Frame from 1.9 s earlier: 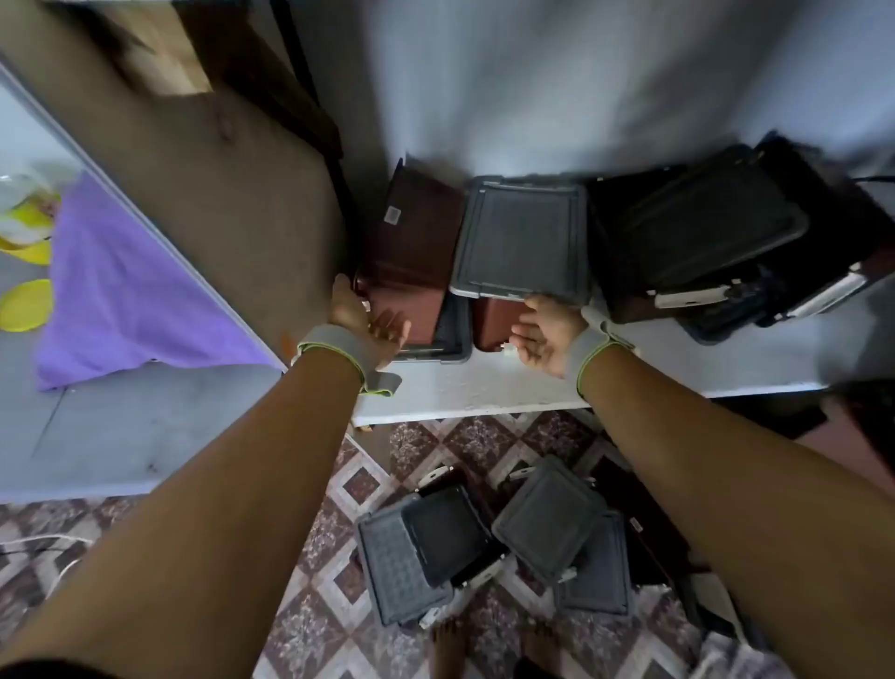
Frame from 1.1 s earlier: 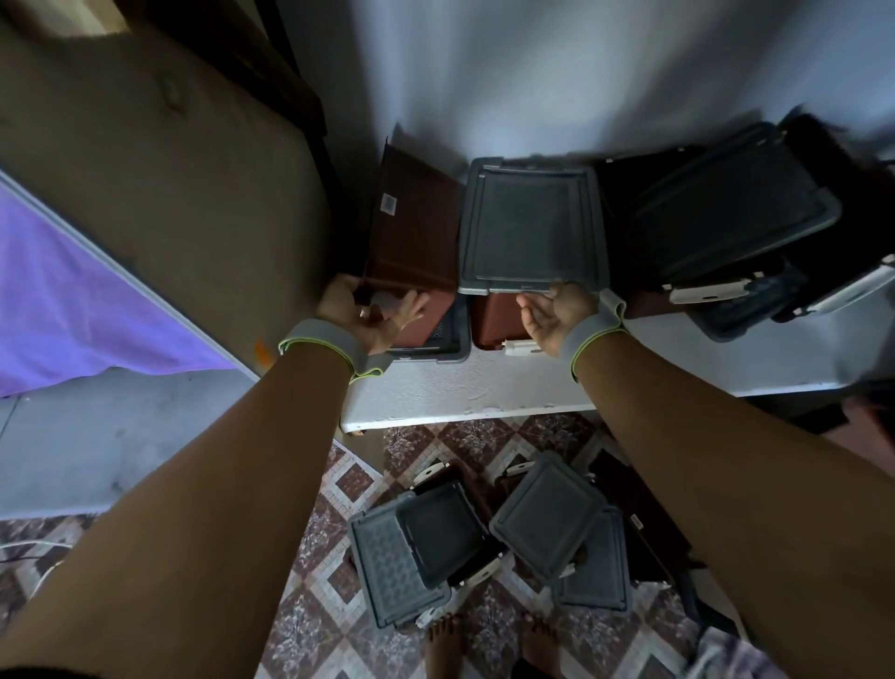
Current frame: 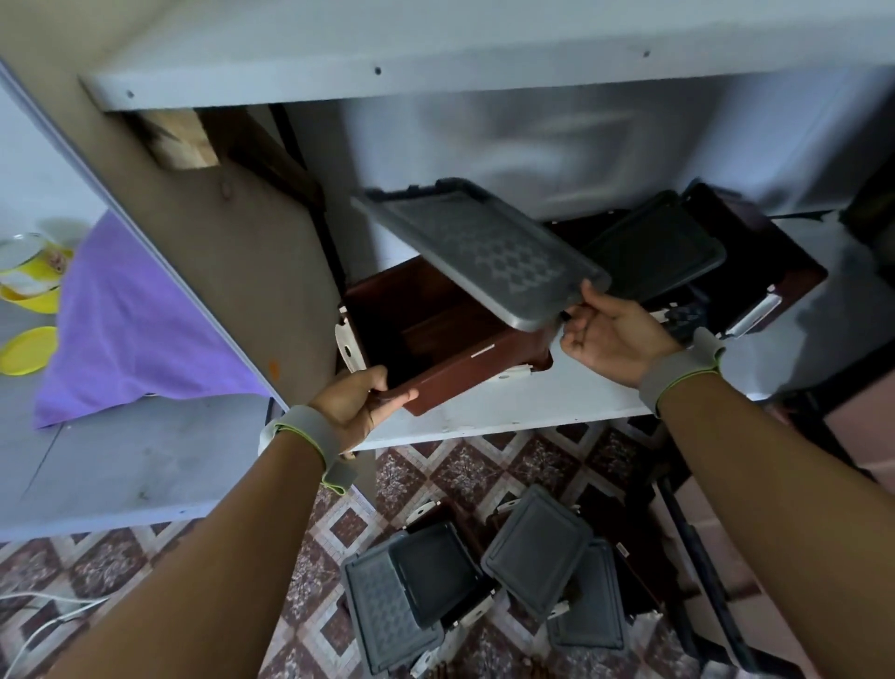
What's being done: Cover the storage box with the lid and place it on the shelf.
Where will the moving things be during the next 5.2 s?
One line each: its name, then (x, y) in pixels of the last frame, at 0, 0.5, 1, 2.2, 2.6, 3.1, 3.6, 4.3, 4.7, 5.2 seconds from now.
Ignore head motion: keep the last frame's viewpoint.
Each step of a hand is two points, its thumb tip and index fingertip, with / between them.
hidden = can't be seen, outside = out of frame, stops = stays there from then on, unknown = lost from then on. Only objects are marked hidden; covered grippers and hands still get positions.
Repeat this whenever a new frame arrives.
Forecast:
maroon storage box: (434, 336) (456, 297) (453, 350) (462, 434) (468, 433) (469, 438) (470, 437) (484, 480) (537, 485) (673, 309)
gray patterned lid: (482, 252) (463, 373) (487, 415) (471, 419) (471, 421) (472, 425) (471, 423) (490, 383) (554, 345) outside
left hand: (389, 389)/(391, 377) (375, 414)/(392, 399) (386, 462)/(387, 441) (389, 458)/(381, 442) (384, 430)/(366, 441) (369, 412)/(354, 427) (381, 407)/(371, 438) (369, 334)/(364, 369) (342, 293)/(366, 308) unknown
right hand: (580, 283)/(573, 289) (568, 345)/(562, 353) (569, 374)/(570, 398) (553, 405)/(578, 407) (552, 405)/(573, 416) (577, 395)/(581, 411) (561, 387)/(576, 417) (614, 340)/(619, 376) (717, 286)/(722, 335) unknown

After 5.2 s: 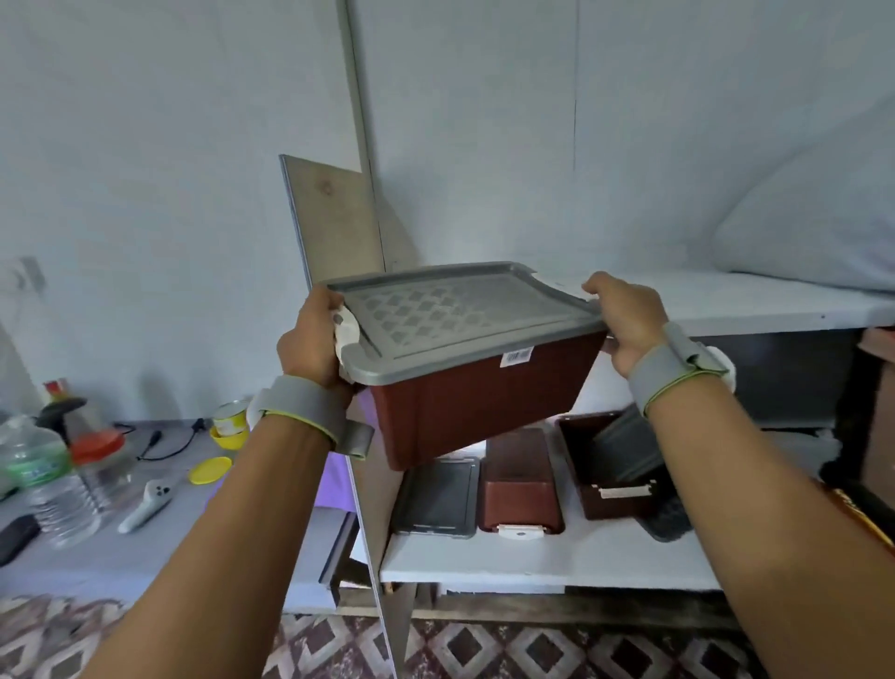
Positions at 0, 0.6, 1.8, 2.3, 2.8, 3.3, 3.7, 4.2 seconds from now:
maroon storage box: (482, 392) (421, 306) (398, 296) (387, 309) stops
gray patterned lid: (461, 314) (405, 229) (382, 249) hidden hidden hidden hidden hidden
maroon storage box: (519, 484) (519, 484) (519, 484) (519, 484) (519, 484) (519, 484) (519, 484) (510, 453)
left hand: (345, 303)/(352, 311) (337, 245)/(365, 281) (369, 288)/(367, 301) (460, 386)/(456, 393) (462, 505)/(467, 509) (455, 504)/(455, 517) (455, 507)/(461, 514) (456, 513)/(464, 521)
right hand: (581, 284)/(584, 293) (427, 245)/(448, 245) (415, 238)/(429, 264) (499, 336)/(492, 347) (529, 497)/(522, 504) (533, 512)/(533, 520) stops

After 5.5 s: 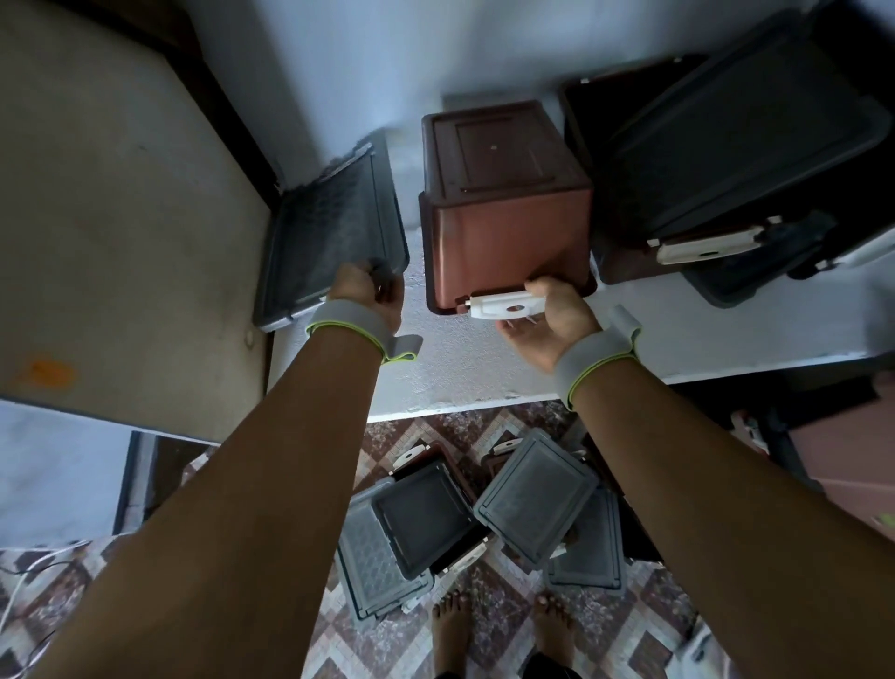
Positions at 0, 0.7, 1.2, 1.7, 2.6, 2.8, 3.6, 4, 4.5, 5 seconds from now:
maroon storage box: (505, 207) (434, 245) (453, 345) (490, 364) (454, 449) (443, 392) (438, 393) (440, 387) (442, 399) (487, 539)
gray patterned lid: (333, 232) hidden hidden (288, 327) (364, 475) (372, 477) (384, 467) (397, 433) (400, 455) hidden
left hand: (379, 264)/(383, 260) (262, 191)/(269, 177) (308, 299)/(304, 286) (300, 331)/(308, 301) (312, 362)/(300, 362) (316, 376)/(288, 375) (302, 383)/(284, 388) (304, 357)/(288, 377) (273, 361)/(295, 388) (200, 380)/(201, 426)
right hand: (517, 288)/(518, 291) (507, 247)/(501, 235) (529, 421)/(511, 405) (567, 363)/(596, 340) (577, 331)/(568, 346) (587, 357)/(581, 354) (575, 350)/(593, 366) (575, 340)/(589, 356) (584, 361)/(589, 407) (768, 355)/(737, 414)

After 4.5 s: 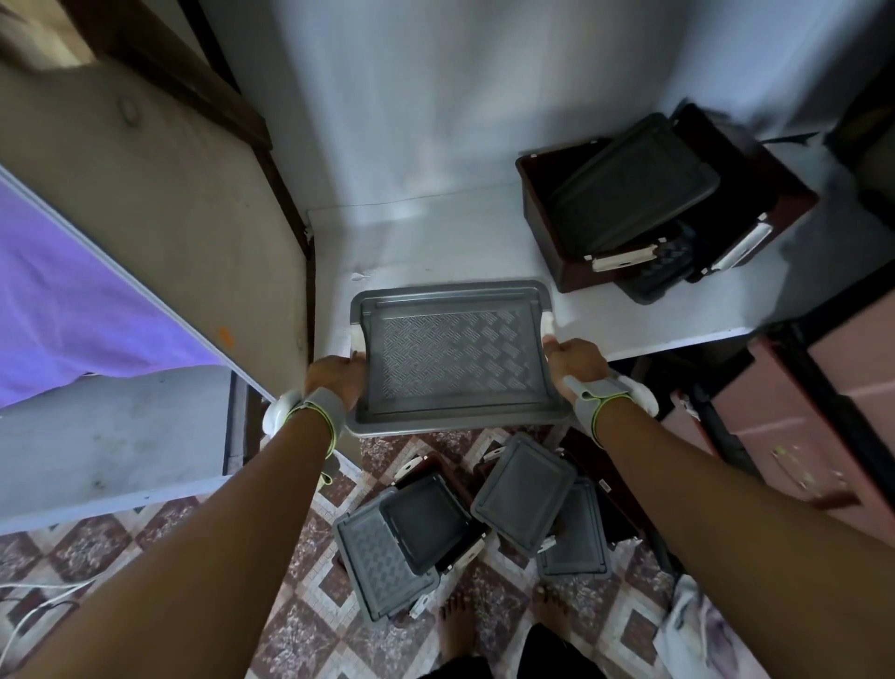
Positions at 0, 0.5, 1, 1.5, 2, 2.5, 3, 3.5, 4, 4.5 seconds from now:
maroon storage box: (454, 371) (496, 423) (588, 344) (729, 1) outside outside outside outside outside hidden
gray patterned lid: (454, 356) (502, 332) (720, 182) hidden hidden hidden outside outside hidden hidden
left hand: (339, 344)/(348, 369) (373, 301)/(362, 332) (435, 54)/(438, 97) unknown
right hand: (550, 330)/(557, 366) (633, 291)/(631, 332) outside unknown

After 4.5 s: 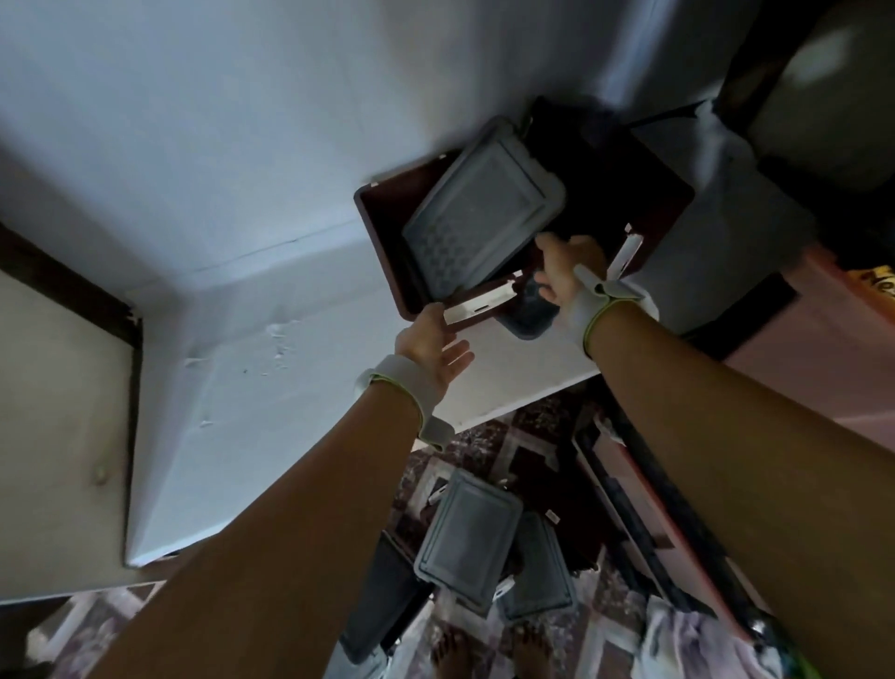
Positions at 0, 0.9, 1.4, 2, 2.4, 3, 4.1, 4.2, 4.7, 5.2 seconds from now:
maroon storage box: (436, 245) (400, 294) (335, 398) (352, 462) (348, 457) (346, 432) (348, 426) (347, 426) (347, 427) (356, 464)
gray patterned lid: (480, 213) (455, 228) (380, 280) (295, 406) (293, 405) (309, 409) (314, 419) (314, 421) (314, 422) (313, 458)
left hand: (445, 310)/(454, 322) (380, 371)/(385, 351) (250, 449)/(253, 421) (165, 484)/(180, 473) (207, 471)/(173, 453) (188, 455)/(178, 442) (164, 451)/(170, 466) (162, 447)/(168, 467) (183, 443)/(193, 459) (153, 485)/(182, 510)
right hand: (540, 236)/(557, 241) (518, 216)/(525, 220) (497, 245)/(479, 253) (402, 376)/(400, 385) (401, 370)/(425, 354) (407, 369)/(443, 372) (429, 353)/(448, 374) (431, 357)/(451, 374) (404, 367)/(435, 408) (428, 391)/(447, 449)

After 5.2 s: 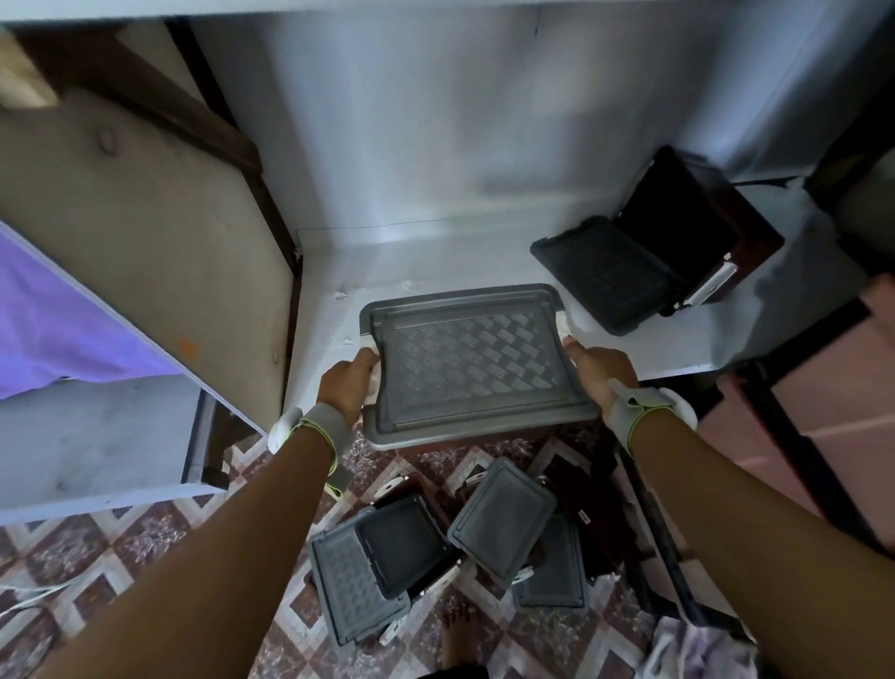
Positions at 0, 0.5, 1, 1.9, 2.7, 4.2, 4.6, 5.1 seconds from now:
maroon storage box: (473, 392) (520, 418) (686, 234) hidden hidden outside hidden hidden
gray patterned lid: (473, 363) (536, 323) hidden hidden hidden hidden hidden hidden
maroon storage box: (699, 227) (699, 227) (699, 227) (699, 227) (699, 227) (699, 227) (699, 227) (716, 219)
gray patterned lid: (607, 273) (607, 273) (607, 273) (607, 273) (607, 273) (607, 273) (607, 273) (627, 267)
left hand: (374, 348)/(379, 375) (368, 310)/(371, 325) unknown
right hand: (570, 332)/(572, 380) (703, 278)/(690, 295) unknown

